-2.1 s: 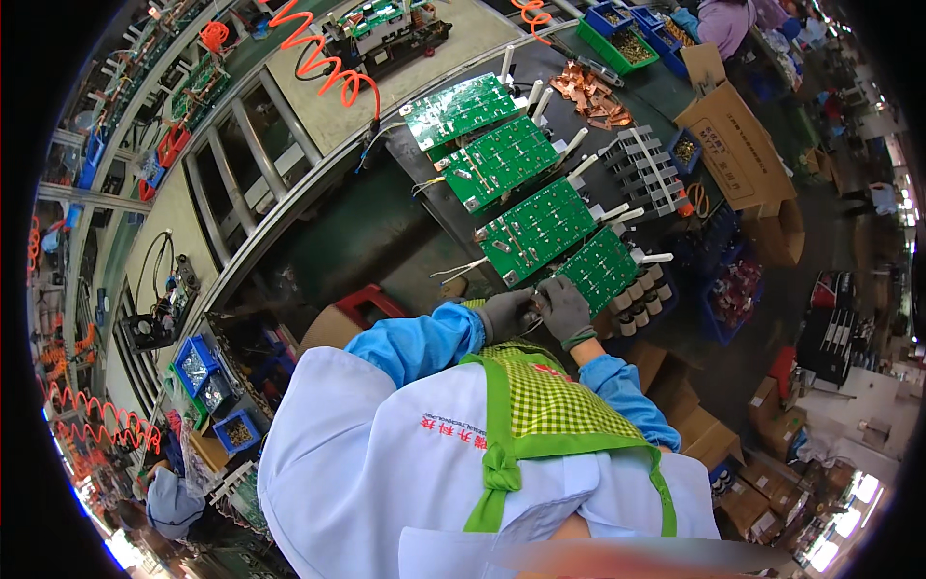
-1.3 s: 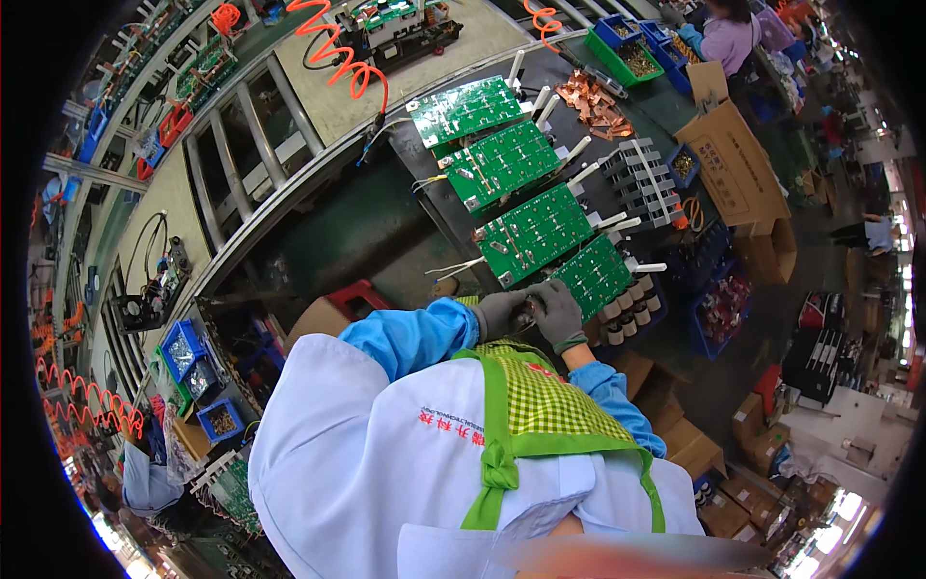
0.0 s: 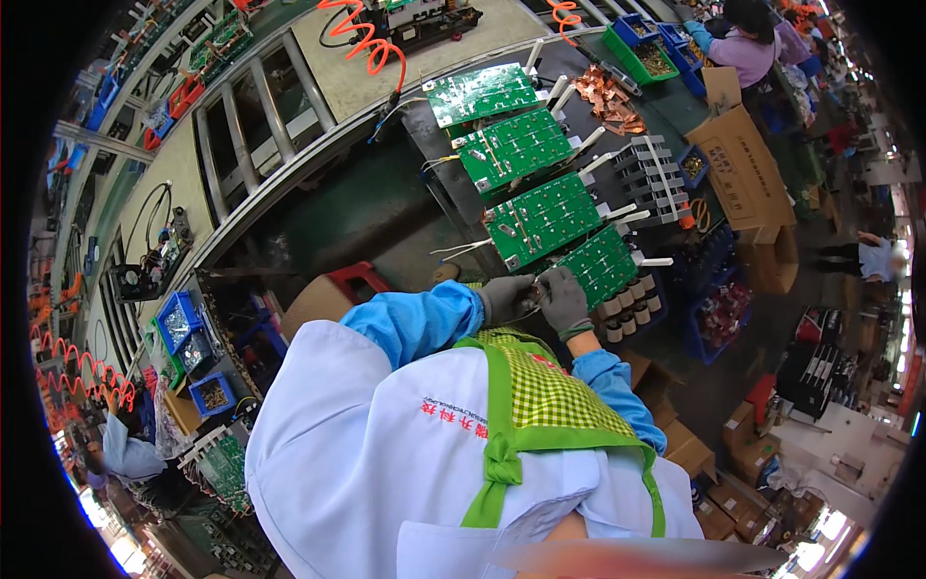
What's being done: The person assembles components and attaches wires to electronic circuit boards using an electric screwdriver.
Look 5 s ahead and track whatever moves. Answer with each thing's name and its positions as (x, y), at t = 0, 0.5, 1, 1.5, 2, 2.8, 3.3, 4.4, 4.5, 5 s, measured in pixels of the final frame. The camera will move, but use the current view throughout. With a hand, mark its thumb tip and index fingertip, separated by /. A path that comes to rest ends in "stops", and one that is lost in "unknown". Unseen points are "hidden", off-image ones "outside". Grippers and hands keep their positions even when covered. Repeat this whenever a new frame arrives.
grey pneumatic screwdriver: (624, 78) (624, 78) (624, 78) (624, 78) (624, 78) (624, 78) (624, 78) (602, 79) (603, 72) (679, 3)
small metal socket wrench: hidden hidden hidden (206, 333) (206, 333) hidden hidden (317, 104) (307, 109) hidden
left hand: (531, 299)/(539, 289) (529, 293)/(534, 289) (531, 274)/(535, 283) (537, 274)/(542, 286) (244, 318)/(245, 320) (147, 339)/(150, 337) (196, 224)/(203, 223) (312, 133)/(313, 132) (306, 132)/(304, 135) (322, 139)/(321, 140)
right hand: (540, 285)/(544, 278) (540, 286)/(540, 277) (541, 291)/(544, 280) (554, 284)/(552, 277) (507, 190)/(505, 185) (441, 176)/(449, 171) (600, 149)/(610, 147) (618, 89)/(619, 75) (619, 86)/(620, 70) (667, 22)/(672, 15)

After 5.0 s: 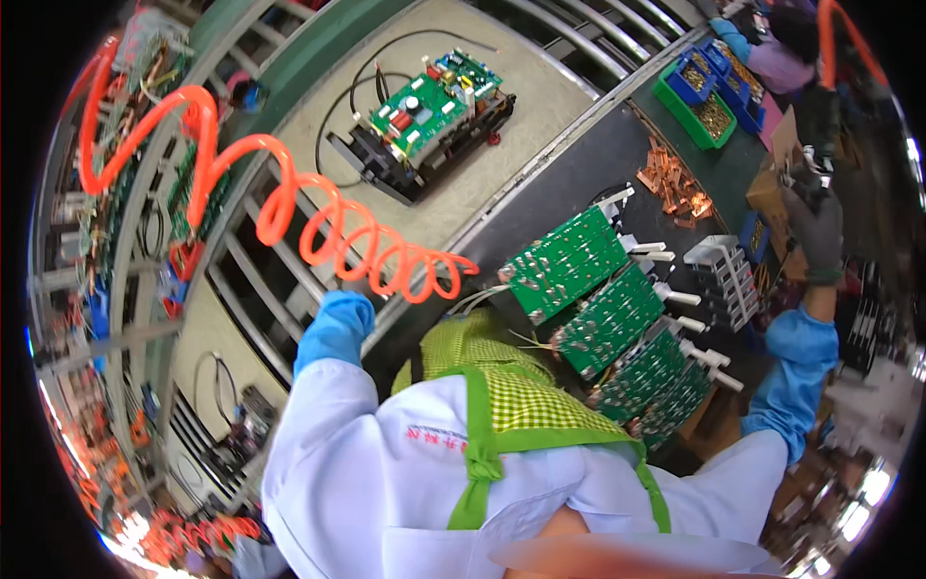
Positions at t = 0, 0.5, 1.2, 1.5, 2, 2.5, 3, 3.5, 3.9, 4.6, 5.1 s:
grey pneumatic screwdriver: (813, 177) (746, 456) (514, 356) (510, 326) (498, 311) (494, 313) (487, 303) (479, 306) (507, 317) (594, 491) (593, 491)
left hand: (381, 294)/(378, 289) (400, 255)/(399, 252) (500, 261)/(508, 258) (504, 261)/(510, 260) (505, 255)/(513, 255) (510, 254)/(518, 253) (515, 257)/(521, 257) (514, 255)/(520, 254) (522, 249)/(527, 248) (411, 315)/(420, 313) (547, 335)/(556, 328)
right hand: (791, 193)/(794, 171) (804, 380)/(824, 305) (573, 299)/(606, 258) (562, 292)/(598, 251) (547, 292)/(584, 253) (555, 301)/(593, 267) (539, 281)/(572, 246) (546, 283)/(571, 254) (551, 281)/(572, 253) (636, 416)/(676, 382) (622, 410)/(662, 377)

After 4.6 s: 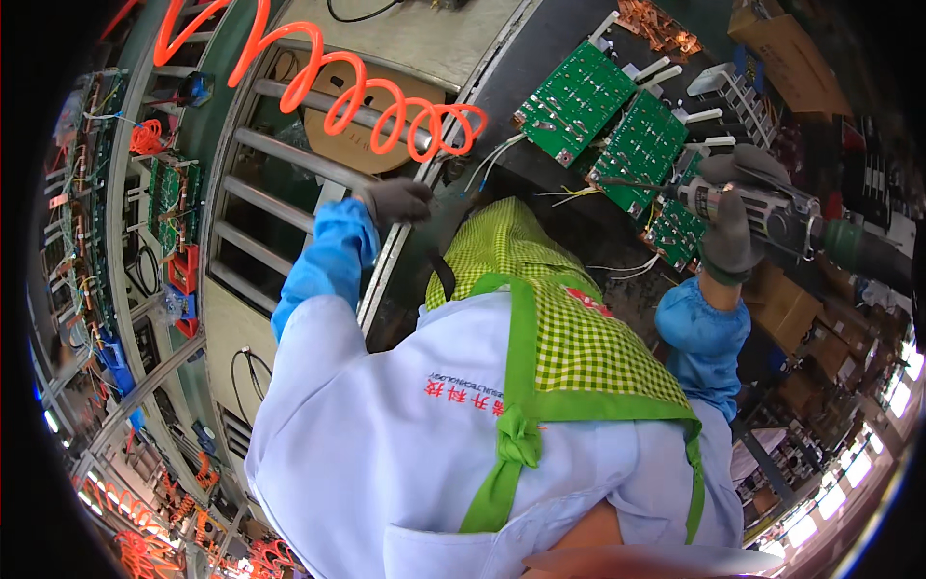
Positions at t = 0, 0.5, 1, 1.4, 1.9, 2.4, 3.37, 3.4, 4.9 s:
grey pneumatic screwdriver: (761, 216) (748, 212) (745, 198) (749, 200) (741, 193) (747, 193) (742, 195) (742, 195) (804, 293)
small metal socket wrench: hidden (568, 198) (565, 201) (564, 199) (567, 204) (569, 211) (572, 206) (573, 206) (557, 231)
left hand: (425, 212)/(434, 208) (575, 186)/(581, 179) (580, 182)/(591, 182) (579, 180)/(590, 182) (583, 174)/(594, 182) (583, 176)/(594, 180) (584, 176)/(594, 186) (585, 176)/(594, 186) (577, 224)/(583, 218)
right hand: (724, 185)/(744, 145) (705, 186)/(727, 145) (704, 178)/(722, 137) (710, 184)/(727, 140) (695, 176)/(716, 132) (712, 173)/(723, 133) (703, 176)/(714, 146) (703, 175)/(714, 148) (790, 275)/(806, 235)

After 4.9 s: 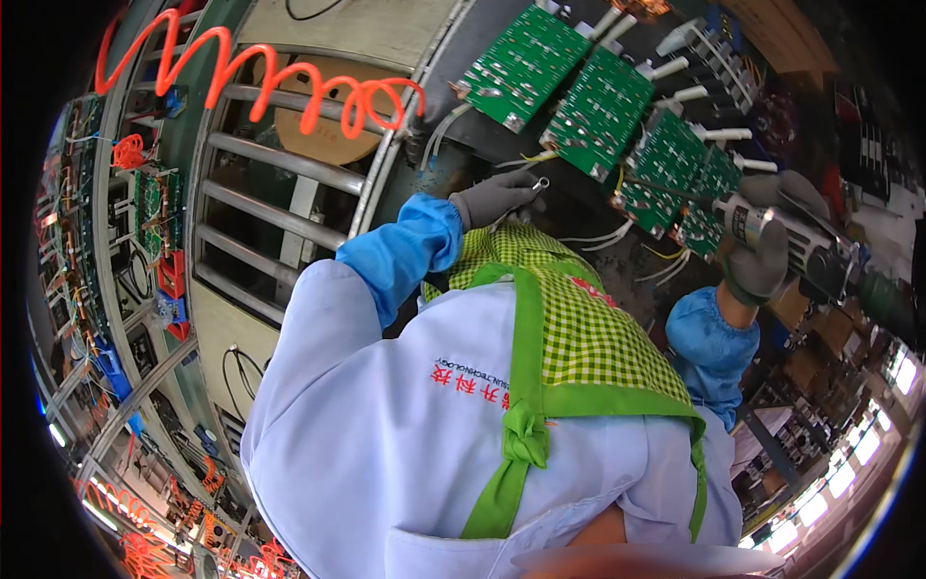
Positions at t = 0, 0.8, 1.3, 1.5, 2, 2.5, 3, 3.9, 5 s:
grey pneumatic screwdriver: (796, 246) (770, 247) (774, 248) (773, 243) (778, 245) (775, 244) (775, 250) (775, 254) (815, 303)
small metal socket wrench: (521, 201) (592, 214) (594, 212) (596, 216) (601, 223) (601, 225) (603, 227) (602, 222) (576, 214)
left hand: (541, 193)/(549, 187) (604, 204)/(613, 200) (607, 206)/(614, 205) (611, 201)/(620, 209) (610, 202)/(621, 204) (611, 201)/(623, 203) (610, 203)/(621, 204) (607, 199)/(618, 200) (581, 226)/(589, 208)
right hand: (775, 223)/(792, 177) (735, 232)/(752, 187) (747, 236)/(760, 188) (743, 235)/(757, 183) (750, 233)/(761, 186) (748, 235)/(760, 188) (757, 239)/(763, 191) (744, 239)/(750, 202) (805, 284)/(817, 255)

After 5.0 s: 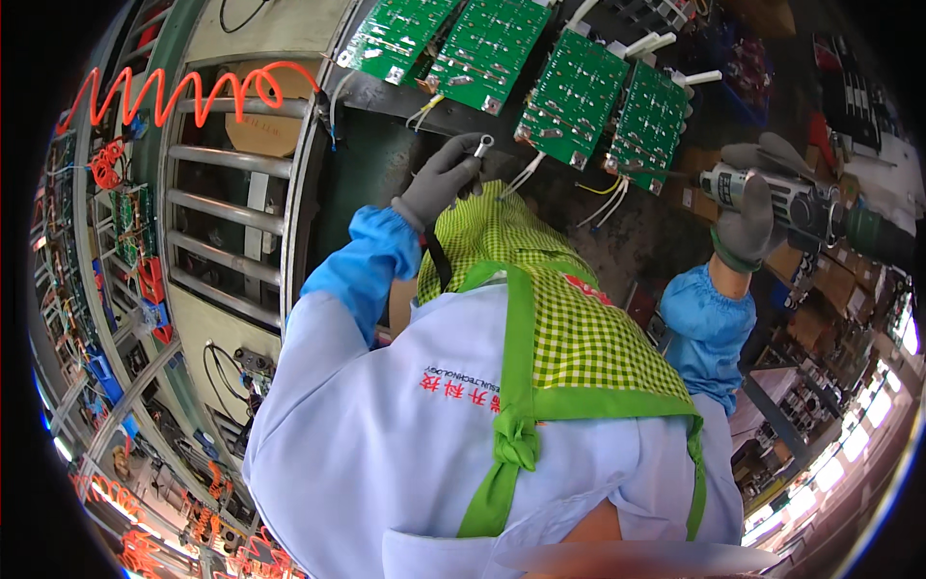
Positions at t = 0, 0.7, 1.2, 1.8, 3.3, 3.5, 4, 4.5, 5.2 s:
grey pneumatic screwdriver: (784, 201) (783, 199) (769, 187) (772, 187) (770, 195) (768, 191) (833, 116) outside hidden
small metal socket wrench: (476, 155) (595, 197) (594, 190) (588, 190) (593, 188) (590, 187) (586, 179) (478, 175) (297, 25)
left hand: (482, 166)/(491, 147) (601, 177)/(610, 166) (593, 159)/(609, 166) (591, 162)/(600, 163) (594, 160)/(605, 164) (593, 160)/(604, 163) (582, 188)/(589, 179) (469, 187)/(472, 175) (317, 10)/(322, 0)
right hand: (758, 171)/(772, 137) (758, 186)/(765, 131) (719, 174)/(739, 133) (729, 179)/(740, 133) (735, 186)/(734, 147) (733, 184)/(736, 142) (801, 84)/(808, 40) outside outside

